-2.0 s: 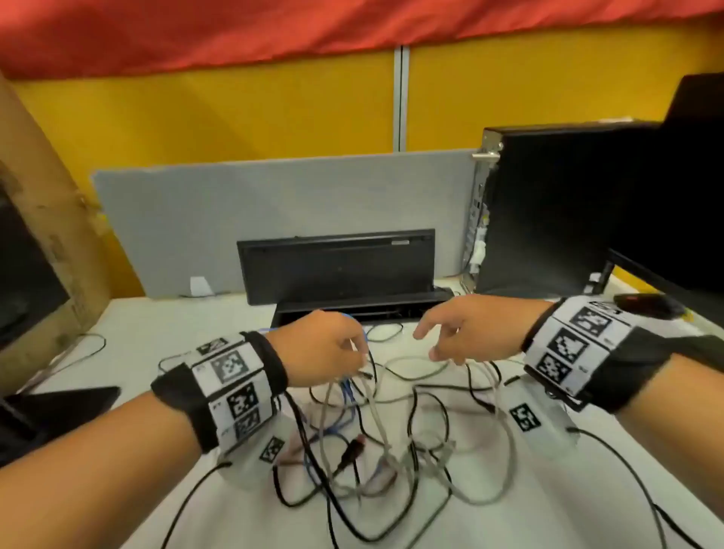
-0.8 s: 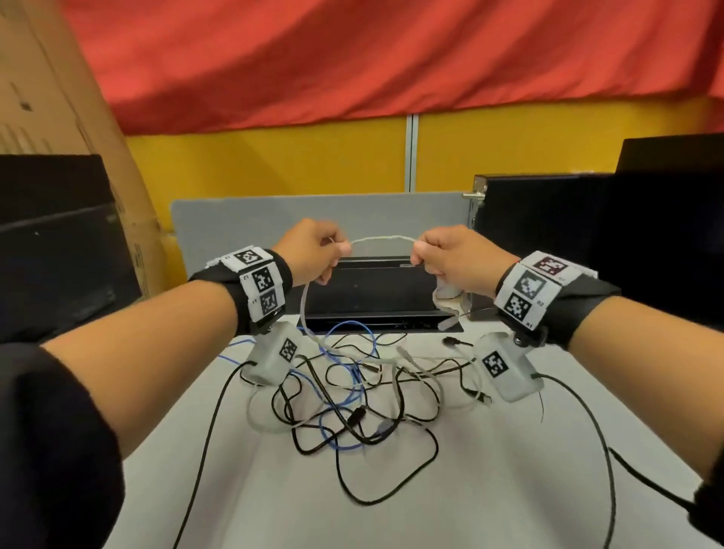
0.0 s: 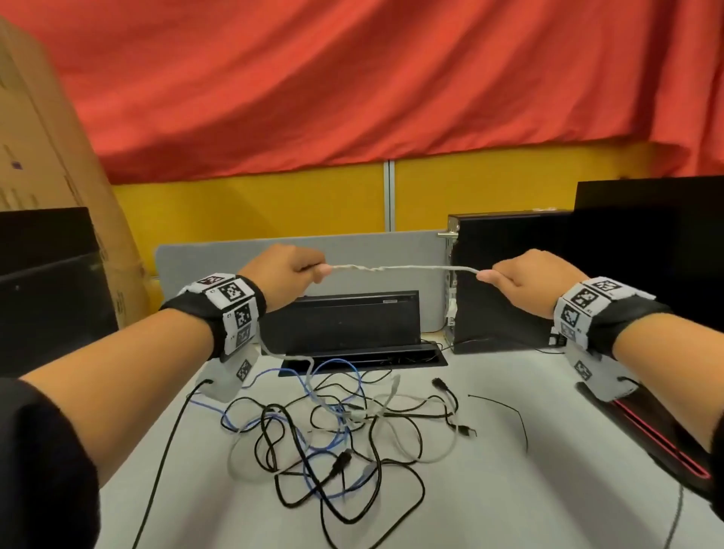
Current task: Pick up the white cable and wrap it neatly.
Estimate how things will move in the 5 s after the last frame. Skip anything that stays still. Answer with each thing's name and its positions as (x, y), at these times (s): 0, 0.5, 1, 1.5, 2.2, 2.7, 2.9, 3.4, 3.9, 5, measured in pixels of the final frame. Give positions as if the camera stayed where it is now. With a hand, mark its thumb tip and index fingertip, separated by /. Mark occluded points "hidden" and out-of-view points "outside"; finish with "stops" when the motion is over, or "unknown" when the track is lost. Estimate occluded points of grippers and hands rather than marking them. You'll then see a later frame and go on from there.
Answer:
white cable: (402, 267) (406, 281) (392, 257) (411, 262) (382, 287) (391, 270) (400, 272) (409, 279) (413, 267) (375, 294)
left hand: (327, 265)/(317, 283) (366, 253)/(365, 269) (346, 251)/(342, 272) (337, 266)/(328, 284) (359, 268)/(353, 286) (353, 268)/(350, 289) (346, 273)/(342, 293) (347, 295)/(353, 306) (364, 273)/(366, 289) (381, 292)/(395, 275)
right hand: (478, 272)/(508, 294) (417, 277)/(405, 253) (437, 250)/(442, 270) (487, 259)/(486, 276) (409, 279)/(391, 259) (427, 268)/(436, 283) (454, 266)/(461, 282) (472, 267)/(474, 280) (460, 270)/(459, 285) (374, 301)/(389, 321)

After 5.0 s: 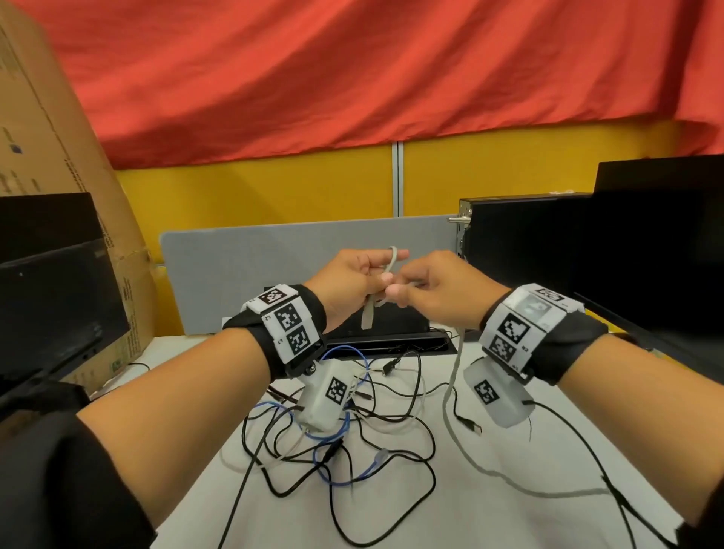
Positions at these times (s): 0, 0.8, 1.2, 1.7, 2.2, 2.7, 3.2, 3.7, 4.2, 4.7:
white cable: (387, 281) (386, 298) (368, 307) (359, 311) (371, 296) (375, 295) (363, 290) (358, 297) (382, 306) (394, 316)
left hand: (393, 279)/(407, 260) (384, 279)/(408, 287) (365, 270)/(376, 267) (366, 291)/(386, 287) (372, 267)/(400, 289) (369, 270)/(401, 273) (363, 245)/(372, 249) (371, 280)/(373, 290) (383, 286)/(390, 323) (382, 281)/(380, 312)
right hand: (385, 288)/(402, 309) (409, 284)/(391, 284) (381, 335)/(382, 349) (374, 308)/(391, 323) (386, 261)/(387, 269) (397, 262)/(385, 269) (385, 320)/(381, 334) (386, 328)/(371, 328) (412, 259)/(389, 275) (400, 258)/(388, 256)

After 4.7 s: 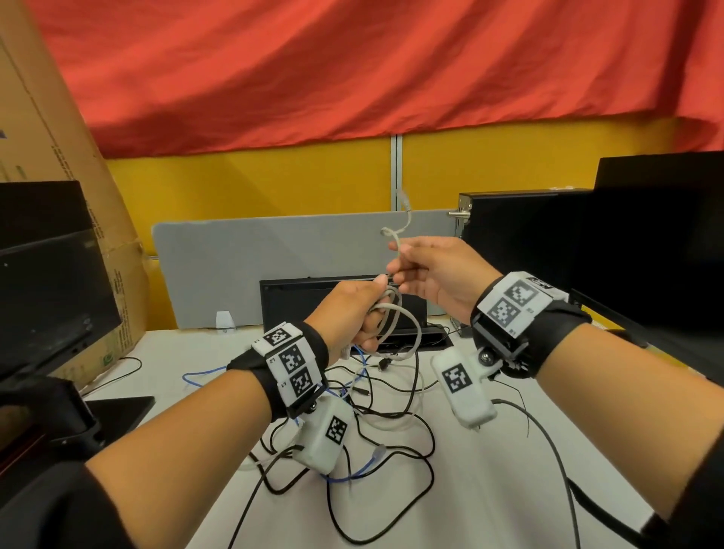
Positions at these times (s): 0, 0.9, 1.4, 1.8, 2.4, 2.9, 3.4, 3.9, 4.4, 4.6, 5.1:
white cable: (395, 311) (384, 285) (377, 302) (382, 316) (390, 305) (374, 303) (371, 310) (368, 305) stops
left hand: (383, 275)/(381, 307) (368, 262)/(380, 293) (364, 269)/(366, 294) (369, 275)/(368, 296) (370, 260)/(376, 287) (361, 264)/(367, 286) (359, 275)/(359, 297) (356, 270)/(355, 288) (355, 271)/(354, 290) (356, 268)/(356, 286) (344, 271)/(347, 293)
right hand: (401, 251)/(389, 250) (386, 284)/(378, 261) (376, 299)/(381, 298) (387, 289)/(372, 272) (382, 267)/(371, 270) (375, 267)/(378, 283) (380, 280)/(378, 305) (386, 274)/(372, 293) (384, 275)/(378, 294) (388, 266)/(382, 285) (400, 279)/(391, 285)

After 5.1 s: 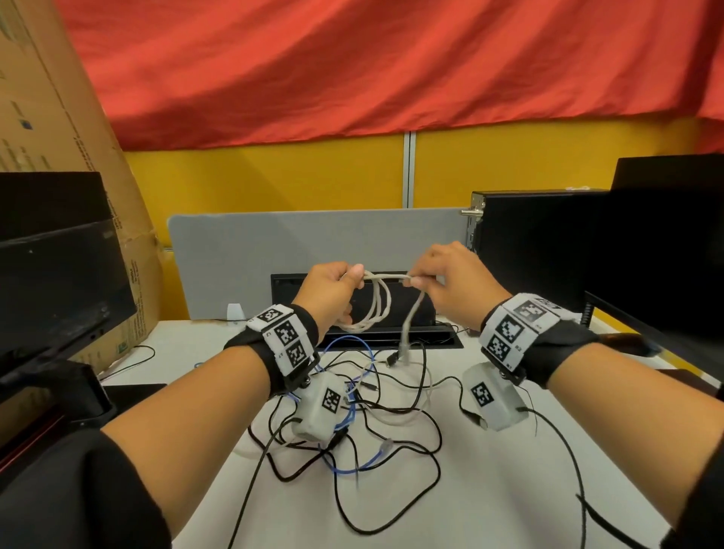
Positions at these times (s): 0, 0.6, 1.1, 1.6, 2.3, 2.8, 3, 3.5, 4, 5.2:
white cable: (376, 301) (402, 295) (396, 299) (398, 301) (384, 303) (379, 295) (366, 294) (355, 284) (372, 277) (380, 287)
left hand: (357, 266)/(359, 288) (378, 258)/(389, 280) (375, 266)/(385, 288) (380, 269)/(392, 291) (375, 264)/(385, 283) (357, 260)/(364, 280) (342, 264)/(350, 282) (320, 255)/(335, 272) (336, 261)/(353, 274) (363, 287)/(375, 299)
right hand: (412, 275)/(403, 281) (397, 288)/(393, 291) (397, 310)/(389, 301) (390, 315)/(393, 310) (398, 299)/(393, 296) (404, 276)/(395, 282) (405, 273)/(390, 275) (399, 300)/(388, 287) (377, 296)/(379, 294) (399, 289)/(389, 286)

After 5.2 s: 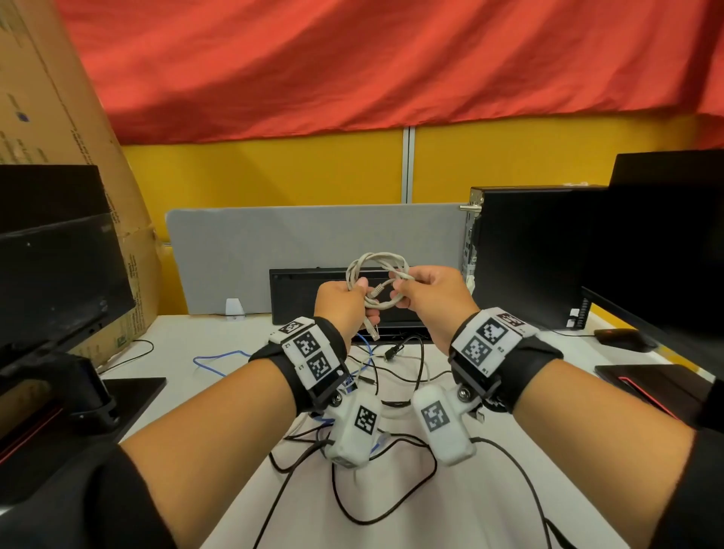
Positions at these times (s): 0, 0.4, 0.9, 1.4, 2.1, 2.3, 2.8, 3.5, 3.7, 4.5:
white cable: (378, 281) (379, 284) (382, 293) (384, 295) (382, 299) (380, 299) (372, 302) (378, 289) (379, 294) (394, 302)
left hand: (361, 281)/(373, 294) (362, 287)/(374, 292) (363, 303)/(377, 282) (367, 309)/(384, 281) (378, 293)/(388, 284) (369, 278)/(384, 280) (377, 280)/(388, 289) (365, 257)/(394, 299) (362, 261)/(390, 298) (380, 290)/(403, 300)
right hand: (397, 283)/(387, 280) (395, 281)/(389, 282) (396, 299)/(394, 278) (397, 299)/(384, 295) (395, 303)/(386, 291) (394, 292)/(386, 285) (383, 305)/(370, 306) (371, 287)/(377, 298) (369, 288)/(377, 298) (391, 277)/(397, 299)

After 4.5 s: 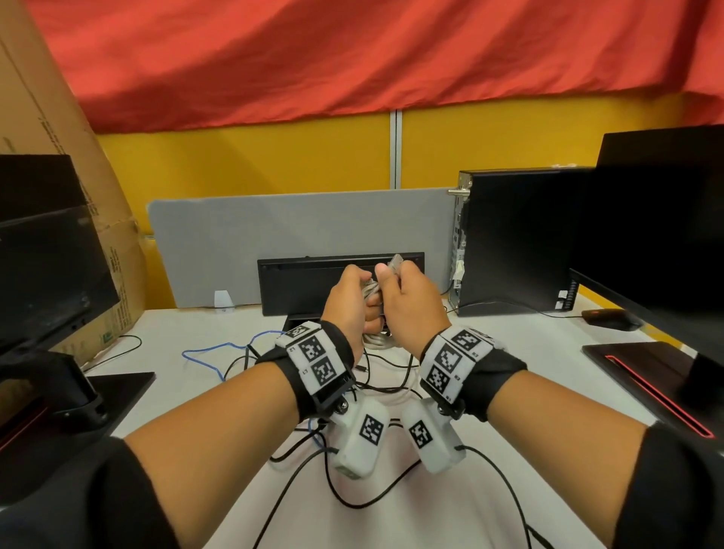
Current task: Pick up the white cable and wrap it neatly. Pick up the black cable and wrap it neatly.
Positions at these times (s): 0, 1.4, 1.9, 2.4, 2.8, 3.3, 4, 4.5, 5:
white cable: (380, 288) (501, 428) stops
thin black USB cable: (399, 366) hidden (450, 364) (417, 367) (424, 280) (433, 207) (442, 231) (411, 233) (412, 249)
left hand: (367, 276)/(391, 285) (469, 414)/(464, 411) (438, 362)/(433, 362) (416, 373)/(413, 369) (408, 284)/(405, 277) (411, 216)/(419, 232) (357, 225)/(358, 239) (400, 223)/(401, 238) (383, 251)/(384, 270)
right hand: (379, 263)/(385, 285) (511, 426)/(514, 421) (455, 341)/(463, 344) (421, 362)/(425, 356) (433, 268)/(435, 272) (452, 196)/(445, 202) (543, 228)/(537, 241) (404, 234)/(400, 215) (442, 240)/(438, 245)

